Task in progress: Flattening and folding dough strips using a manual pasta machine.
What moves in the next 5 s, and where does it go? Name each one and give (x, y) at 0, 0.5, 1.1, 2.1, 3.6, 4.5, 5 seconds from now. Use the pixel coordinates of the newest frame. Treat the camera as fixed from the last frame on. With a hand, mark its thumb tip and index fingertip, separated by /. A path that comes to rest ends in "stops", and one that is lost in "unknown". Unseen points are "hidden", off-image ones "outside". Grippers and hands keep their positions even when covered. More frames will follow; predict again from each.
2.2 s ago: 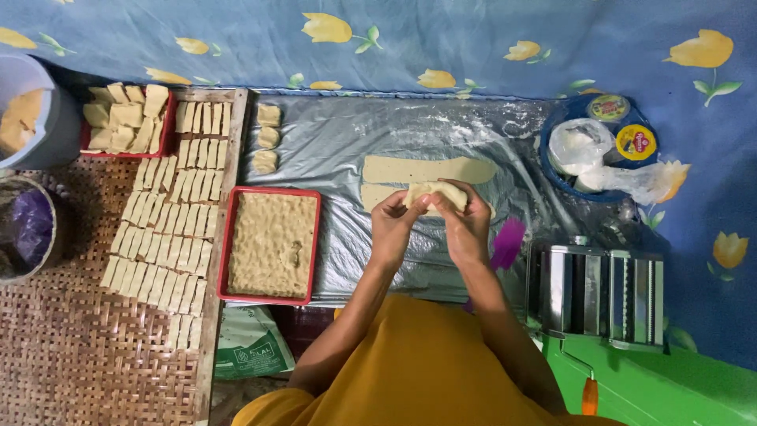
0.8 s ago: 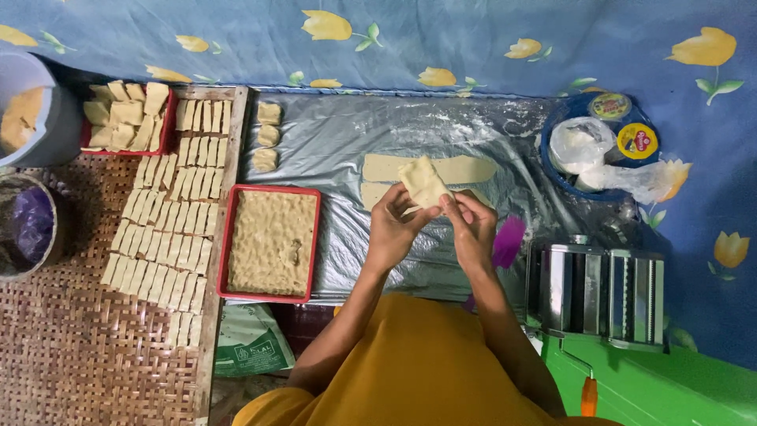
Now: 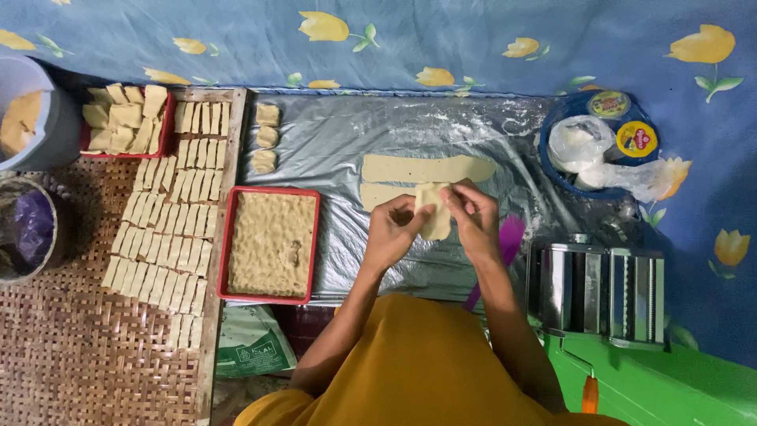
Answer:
pale dough piece: (433, 211) (429, 209) (430, 205) (437, 202) (434, 206) (453, 272) (454, 312)
left hand: (435, 206)/(432, 208) (429, 199)/(426, 192) (432, 197)/(423, 175) (429, 205)/(424, 204) (421, 205)/(419, 186) (452, 280)/(448, 255) (453, 312)/(451, 297)
right hand: (440, 193)/(438, 191) (433, 200)/(435, 181) (445, 193)/(441, 184) (433, 206)/(444, 187) (444, 192)/(447, 189) (447, 288)/(465, 288) (454, 321)/(459, 322)

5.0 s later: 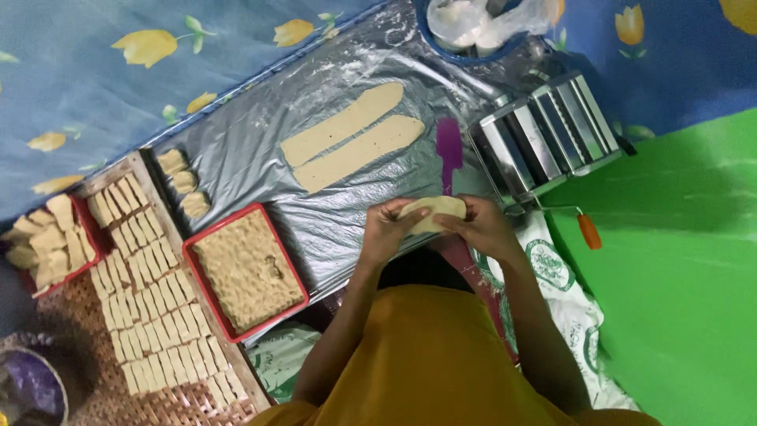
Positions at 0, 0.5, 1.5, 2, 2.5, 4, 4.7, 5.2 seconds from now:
pale dough piece: (433, 212) (474, 214) (537, 195) (531, 162) (532, 128) (536, 143) (524, 152) (536, 150)
metal crank with orange handle: (589, 231) (589, 231) (589, 231) (589, 231) (589, 231) (498, 266) (551, 279) (602, 239)
left hand: (431, 212)/(424, 202) (462, 218)/(455, 184) (499, 191)/(505, 174) (496, 160)/(496, 150) (533, 115)/(541, 88) (549, 124)/(559, 118) (472, 164)/(477, 164) (504, 154)/(517, 155)
right hand: (436, 219)/(442, 217) (480, 222)/(489, 224) (546, 207)/(555, 199) (534, 173)/(541, 166) (537, 129)/(543, 122) (478, 259)/(485, 268) (534, 277)/(543, 289) (581, 232)/(589, 249)

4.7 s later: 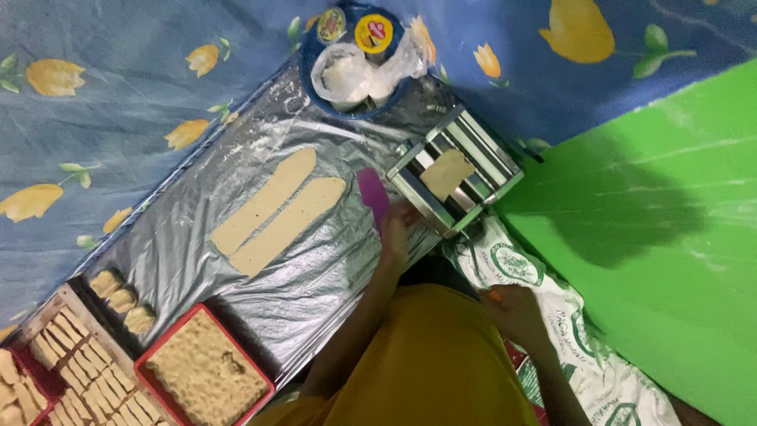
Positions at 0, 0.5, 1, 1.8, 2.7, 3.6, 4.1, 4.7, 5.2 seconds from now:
pale dough piece: (446, 174) (457, 170) (467, 150) (449, 156) (431, 174) (414, 186) (410, 197) (423, 199) (411, 217)
metal crank with orange handle: (498, 297) (543, 238) (486, 259) (572, 213) (495, 273) (502, 229) (525, 264) (513, 230) (527, 268)
left hand: (400, 198)/(407, 195) (428, 180)/(441, 178) (424, 171)/(429, 169) (394, 180)/(409, 176) (384, 202)/(390, 189) (375, 219)/(379, 204) (369, 231)/(378, 210) (379, 230)/(382, 214) (361, 253)/(363, 241)
right hand: (484, 297)/(498, 304) (526, 231)/(538, 247) (467, 257)/(480, 270) (546, 211)/(567, 228) (461, 267)/(486, 278) (484, 229)/(495, 241) (502, 259)/(533, 268) (492, 223)/(499, 231) (502, 266)/(530, 277)

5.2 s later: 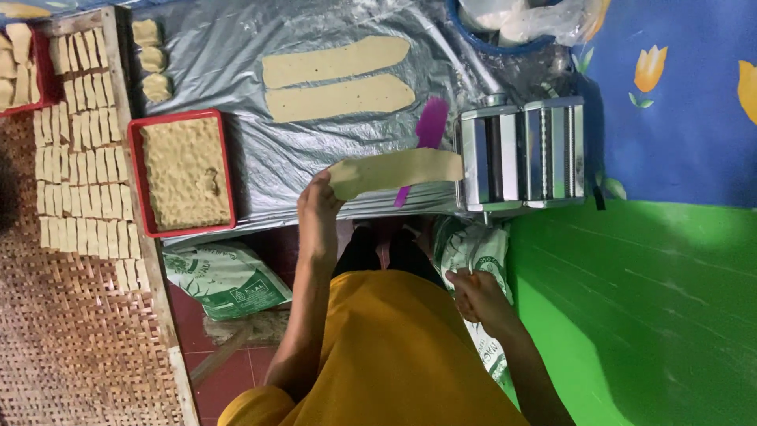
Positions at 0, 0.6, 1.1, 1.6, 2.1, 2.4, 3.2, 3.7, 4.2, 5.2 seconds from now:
pale dough piece: (396, 170) (360, 175) (344, 180) (348, 182) (314, 186) (307, 187) (300, 187) (314, 187) (308, 186) (325, 179)
metal crank with orange handle: (466, 289) (456, 296) (448, 302) stops
left hand: (329, 170)/(341, 163) (282, 166)/(288, 164) (273, 175)/(282, 173) (262, 179)/(274, 178) (262, 181)/(276, 178) (272, 182)/(285, 179) (279, 181)/(286, 178) (282, 194)/(278, 178) (280, 193)/(260, 169) (323, 194)/(323, 159)
right hand: (447, 272)/(462, 297) (450, 240)/(476, 231) (419, 183)/(417, 160) (433, 173)/(438, 172) (351, 173)/(348, 172) (284, 186)/(282, 184) (297, 193)/(292, 181) (340, 179)/(352, 175) (334, 172)/(342, 175) (348, 179)/(346, 174)

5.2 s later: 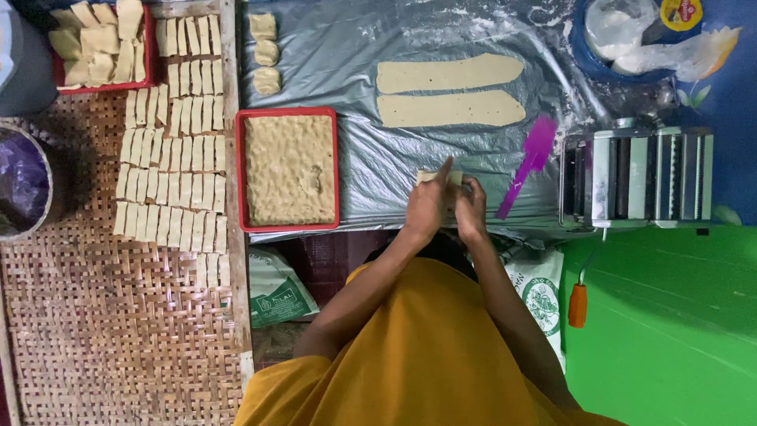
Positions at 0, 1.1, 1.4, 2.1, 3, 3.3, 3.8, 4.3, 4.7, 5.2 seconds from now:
pale dough piece: (441, 180) (439, 182) (432, 182) (427, 179) (454, 199) (447, 199) (454, 174) (449, 187) (439, 189) (436, 189)
left hand: (448, 194)/(456, 159) (433, 178)/(429, 177) (438, 185)/(423, 178) (422, 177)/(428, 168) (457, 197)/(450, 202) (447, 193)/(444, 189) (454, 197)/(440, 174) (444, 200)/(433, 201) (440, 192)/(427, 183) (428, 186)/(424, 180)
right hand: (456, 183)/(453, 178) (454, 181)/(466, 170) (444, 193)/(452, 175) (441, 204)/(443, 175) (458, 191)/(462, 184) (453, 192)/(455, 186) (460, 183)/(463, 170) (446, 187)/(454, 183) stops

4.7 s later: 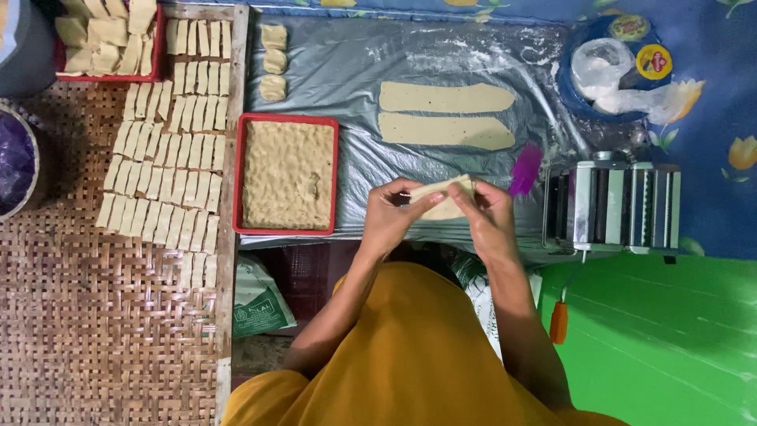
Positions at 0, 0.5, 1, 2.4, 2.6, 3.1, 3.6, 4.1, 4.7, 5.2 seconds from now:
pale dough piece: (442, 198) (439, 198) (437, 202) (429, 203) (427, 204) (435, 199) (434, 198) (428, 204) (444, 195) (430, 197)
left hand: (444, 200)/(432, 191) (433, 194)/(428, 188) (437, 200)/(434, 207) (413, 172)/(415, 204) (407, 172)/(408, 203) (410, 181)/(422, 185) (434, 199)/(428, 180) (437, 206)/(427, 191) (437, 194)/(434, 183) (426, 182)/(432, 181)
right hand: (447, 190)/(449, 192) (447, 192)/(454, 190) (446, 191)/(451, 206) (448, 166)/(449, 205) (453, 165)/(450, 208) (466, 162)/(463, 201) (462, 183)/(461, 197) (443, 201)/(445, 195) (452, 182)/(447, 181) (432, 192)/(432, 191)

